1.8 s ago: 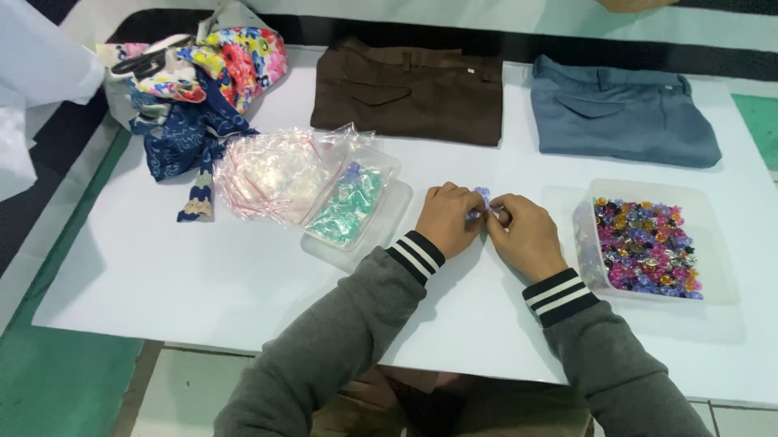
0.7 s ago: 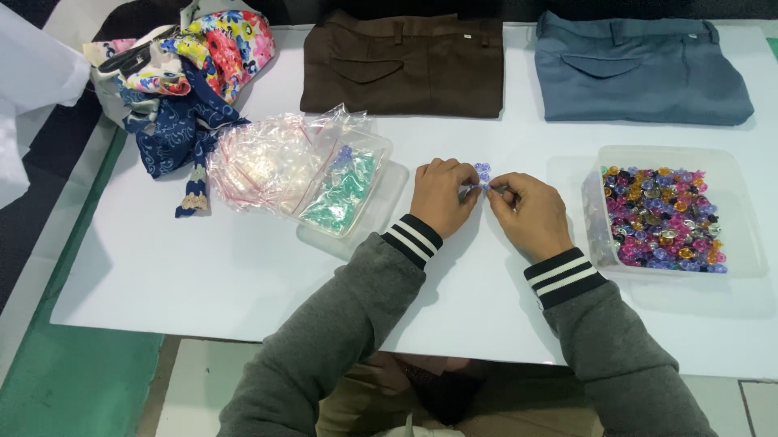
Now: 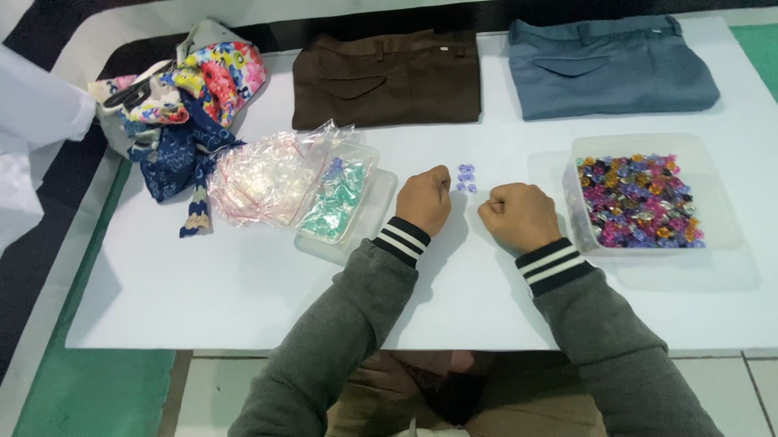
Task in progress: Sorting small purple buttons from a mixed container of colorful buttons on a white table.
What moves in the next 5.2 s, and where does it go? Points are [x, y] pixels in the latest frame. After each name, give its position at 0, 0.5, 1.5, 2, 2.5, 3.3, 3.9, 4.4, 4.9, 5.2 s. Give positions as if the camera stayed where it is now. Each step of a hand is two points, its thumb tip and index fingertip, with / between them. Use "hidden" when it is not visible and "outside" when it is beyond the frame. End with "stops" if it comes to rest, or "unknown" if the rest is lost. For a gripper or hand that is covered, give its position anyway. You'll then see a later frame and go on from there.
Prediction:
left hand: [437, 188]/[446, 193] [441, 195]/[451, 201] [491, 210]/[498, 208] [500, 204]/[511, 207] [603, 161]/[614, 158] [588, 171]/[591, 175] [589, 169]/[602, 159] [618, 174]/[627, 144] [639, 147]/[645, 135] [615, 156]/[624, 149]
right hand: [492, 208]/[501, 224] [495, 208]/[507, 226] [598, 178]/[605, 180] [624, 170]/[620, 166] [652, 152]/[652, 140] [641, 173]/[631, 150] [620, 187]/[615, 168] [661, 137]/[653, 131] [658, 149]/[642, 129] [642, 173]/[631, 170]

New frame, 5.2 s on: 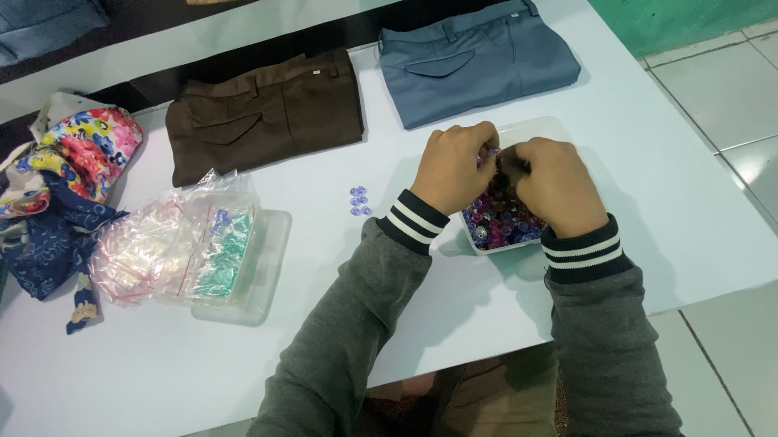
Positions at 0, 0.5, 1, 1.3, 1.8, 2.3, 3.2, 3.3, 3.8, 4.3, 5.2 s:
left hand: [488, 158]/[494, 149] [486, 162]/[497, 150] [492, 158]/[497, 145] [491, 158]/[495, 146] [486, 162]/[494, 148] [491, 159]/[498, 149] [471, 186]/[474, 182] [471, 187]/[474, 186] [504, 151]/[495, 160] [471, 149]/[474, 142] [472, 164]/[480, 154]
right hand: [518, 169]/[510, 166] [515, 162]/[506, 153] [497, 194]/[499, 185] [493, 199]/[505, 195] [509, 170]/[502, 149] [507, 162]/[504, 138] [510, 191]/[498, 174] [509, 193]/[495, 179] [511, 159]/[514, 107] [467, 203]/[469, 186] [478, 195]/[486, 177]

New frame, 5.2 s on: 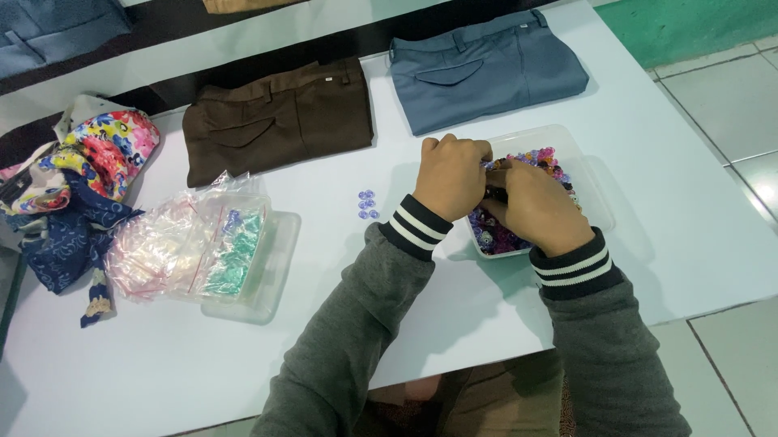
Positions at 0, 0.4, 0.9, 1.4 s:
left hand: [476, 169]/[484, 159] [474, 167]/[486, 156] [465, 180]/[474, 175] [465, 194]/[476, 197]
right hand: [480, 199]/[489, 181] [512, 167]/[496, 157] [492, 201]/[490, 189] [501, 221]/[513, 214]

